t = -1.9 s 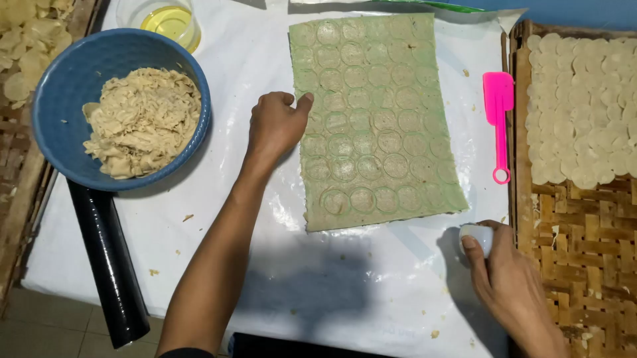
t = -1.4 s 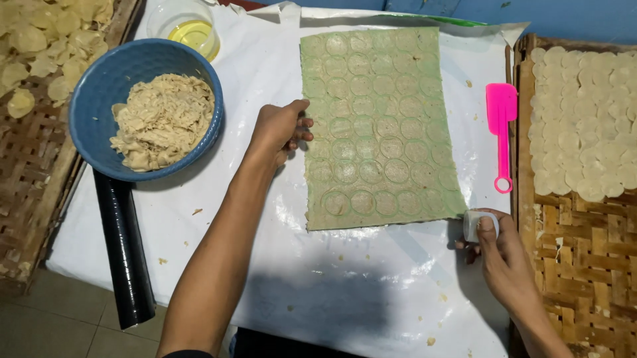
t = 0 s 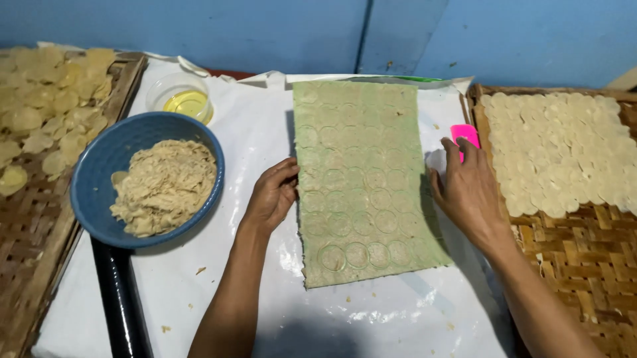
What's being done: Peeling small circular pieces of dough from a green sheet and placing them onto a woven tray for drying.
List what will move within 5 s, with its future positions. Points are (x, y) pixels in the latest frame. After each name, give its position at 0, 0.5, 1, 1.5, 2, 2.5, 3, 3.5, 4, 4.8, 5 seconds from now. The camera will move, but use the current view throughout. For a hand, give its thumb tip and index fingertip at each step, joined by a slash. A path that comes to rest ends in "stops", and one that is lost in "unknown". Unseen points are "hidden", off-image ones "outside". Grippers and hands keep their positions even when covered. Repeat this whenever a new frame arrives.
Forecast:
green sheet coated with dough: (362, 181) (369, 179) (371, 181) (373, 181) (372, 182) (374, 180) (374, 181) (375, 181) (361, 186) (392, 190) (394, 196)
small round dough piece: (310, 158) (315, 161) (315, 161) (317, 161) (316, 161) (314, 163) (317, 165) (316, 166) (374, 178) (519, 231) (523, 226)
small round dough piece: (311, 180) hidden hidden hidden hidden hidden hidden hidden (321, 188) (335, 195) (336, 199)
small round dough piece: (313, 201) (319, 203) (322, 204) (322, 204) (322, 205) (322, 204) (323, 204) (324, 205) (323, 209) (335, 218) (335, 221)
small round dough piece: (333, 179) hidden hidden hidden hidden hidden hidden hidden hidden (361, 200) (360, 206)
small round dough piece: (315, 224) (322, 226) (325, 229) (325, 228) (325, 229) (325, 228) (326, 229) (327, 229) (327, 233) (335, 242) (334, 244)
small round dough piece: (331, 158) hidden hidden hidden hidden hidden hidden hidden hidden (362, 177) (362, 182)
small round dough piece: (330, 136) hidden hidden hidden hidden hidden hidden hidden hidden (362, 151) (364, 156)
left hand: (295, 166)/(303, 160) (299, 168)/(305, 162) (304, 170)/(312, 164) (305, 170)/(313, 163) (304, 170)/(313, 164) (304, 168)/(312, 163) (305, 169)/(312, 162) (305, 169)/(312, 162) (312, 168)/(314, 162) (330, 169)/(332, 165) (331, 174)/(334, 169)
right hand: (430, 175)/(443, 142) (318, 171)/(313, 150) (321, 162)/(327, 155) (322, 162)/(324, 157) (319, 163)/(322, 154) (318, 165)/(322, 159) (318, 168)/(324, 158) (319, 167)/(321, 160) (380, 183)/(381, 174) (522, 232)/(523, 227) (525, 229)/(529, 224)

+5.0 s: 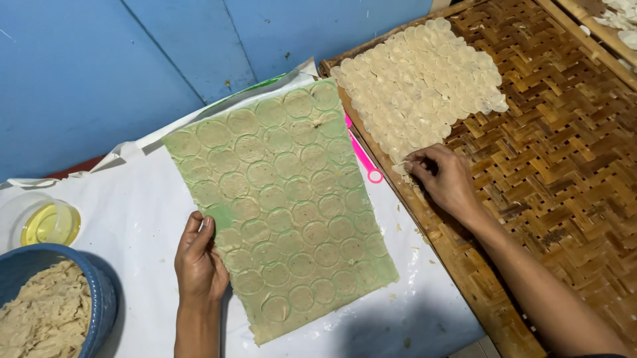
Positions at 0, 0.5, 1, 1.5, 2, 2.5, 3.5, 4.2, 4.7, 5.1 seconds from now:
green sheet coated with dough: (282, 204) (315, 203) (330, 196) (330, 196) (330, 195) (333, 197) (343, 206) (345, 192) (358, 189) (359, 193)
small round dough piece: (229, 239) (258, 221) (273, 208) (275, 213) (268, 213) (271, 220) (427, 166) (428, 157) stops
small round dough piece: (239, 260) (265, 243) (277, 229) (279, 234) (277, 234) (282, 236) (298, 238) (303, 226) (304, 219) (301, 221)
small round dough piece: (255, 232) (285, 216) (298, 204) hidden hidden hidden (316, 210) (320, 202) hidden hidden
small round dough piece: (249, 281) (271, 266) (284, 254) (289, 258) (288, 257) (292, 257) (304, 260) (305, 248) stops
small round dough piece: (245, 209) (278, 194) (292, 182) hidden hidden hidden (311, 189) (316, 179) (324, 175) (324, 181)
small round dough piece: (234, 184) (273, 170) (287, 160) (292, 164) (291, 164) (293, 163) (305, 167) (312, 157) (321, 153) (322, 159)
left hand: (208, 220)/(209, 213) (244, 199)/(246, 196) (257, 187)/(262, 184) (261, 190)/(269, 186) (259, 190)/(268, 188) (267, 192)/(277, 181) (286, 207)/(293, 179) (291, 196)/(298, 167) (292, 183)/(303, 164) (294, 185)/(306, 167)
right hand: (408, 167)/(410, 160) (411, 168)/(410, 155) (414, 163)/(414, 151) (289, 215)/(278, 196) (280, 214)/(283, 205) (286, 215)/(286, 207) (429, 165)/(433, 160) (431, 161)/(436, 148) (317, 225)/(309, 209) (304, 225)/(306, 215)

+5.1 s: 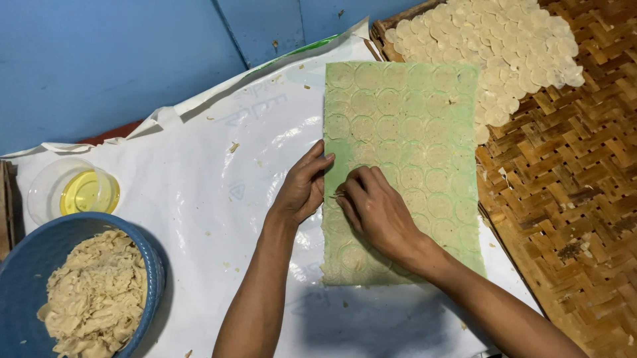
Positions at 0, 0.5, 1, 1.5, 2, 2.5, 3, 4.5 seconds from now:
green sheet coated with dough: (401, 169) (401, 172) (398, 179) (398, 179) (399, 180) (400, 176) (400, 178) (397, 184)
small round dough piece: (338, 196) (342, 198) (475, 159) (506, 129) (500, 122) (500, 122) (500, 122) hidden
small round dough piece: hidden hidden (367, 177) (368, 177) (367, 178) (363, 179) (363, 178) (519, 126)
right hand: (339, 200)/(342, 189) (342, 201)/(344, 193) (484, 165)/(482, 158) (494, 131)/(504, 119) (504, 128)/(512, 108) (368, 193)/(364, 173) (368, 184)/(372, 175) (517, 126)/(518, 121)

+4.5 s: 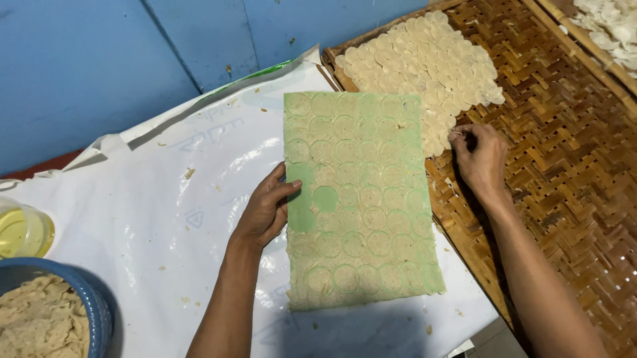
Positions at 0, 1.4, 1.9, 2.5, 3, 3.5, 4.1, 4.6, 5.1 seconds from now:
small round dough piece: (456, 137) (436, 141) (436, 141) (436, 141) (436, 141) (436, 141) hidden hidden hidden
small round dough piece: (303, 247) (300, 238) (299, 231) (297, 240) (298, 239) (311, 237) (453, 142) (459, 131) (455, 129)
right hand: (455, 138)/(456, 134) (308, 245)/(309, 235) (304, 244)/(304, 230) (307, 247)/(307, 237) (310, 247)/(307, 235) (326, 242)/(324, 235) (459, 142)/(463, 138) (462, 132)/(469, 129) (456, 136)/(463, 123)

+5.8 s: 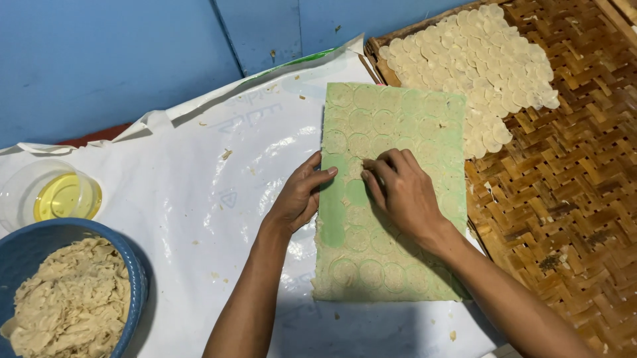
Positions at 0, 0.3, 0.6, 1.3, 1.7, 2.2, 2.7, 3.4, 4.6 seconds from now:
green sheet coated with dough: (392, 189) (391, 191) (391, 190) (393, 193) (385, 198) (380, 205) (380, 206) (380, 206) (386, 196)
small round dough piece: (358, 170) (363, 169) (365, 164) (372, 176) (474, 164) (519, 127) (513, 138) (507, 130) (507, 130)
small round dough piece: (359, 144) (358, 145) (358, 143) (359, 145) (352, 146) stops
left hand: (335, 169)/(342, 150) (333, 169)/(342, 150) (335, 170)/(343, 149) (334, 171)/(341, 151) (326, 173)/(333, 151) (323, 180)/(328, 157) (322, 180)/(328, 156) (324, 181)/(329, 157) (324, 170)/(337, 156)
right hand: (366, 176)/(369, 163) (366, 174)/(372, 165) (366, 172)/(372, 160) (379, 176)/(381, 167) (474, 164)/(477, 159) (509, 127)/(511, 123) (507, 145)/(517, 137) (525, 143)/(521, 131) (360, 168)/(363, 159)

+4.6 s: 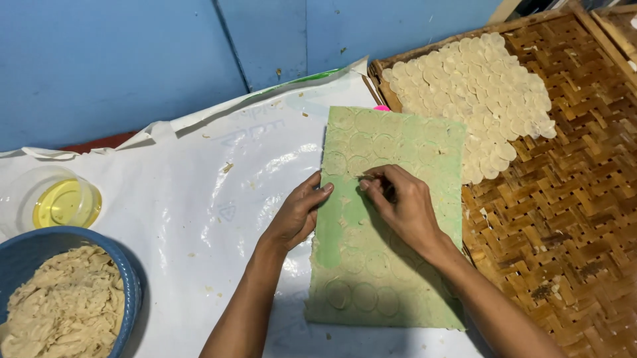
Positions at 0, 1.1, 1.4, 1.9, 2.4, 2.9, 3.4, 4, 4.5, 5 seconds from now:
green sheet coated with dough: (390, 214) (390, 219) (389, 220) (390, 220) (390, 219) (385, 223) (397, 216) (440, 185) (452, 199) (454, 201)
small round dough piece: (358, 166) (361, 169) (360, 169) (361, 168) (360, 168) (374, 184) (498, 168) (523, 149) hidden hidden
left hand: (330, 185)/(343, 171) (334, 190)/(344, 172) (335, 191)/(343, 171) (335, 192)/(344, 172) (335, 192)/(343, 170) (331, 199)/(339, 172) (345, 186)/(349, 165) (389, 156)/(393, 136) (397, 169)/(403, 143) (399, 170)/(406, 145)
right hand: (366, 185)/(369, 175) (370, 169)/(374, 159) (364, 175)/(364, 166) (364, 173)/(367, 165) (363, 169)/(366, 162) (381, 188)/(381, 178) (498, 170)/(498, 166) (519, 149)/(525, 145) (507, 145)/(507, 138) (418, 154)/(415, 134)

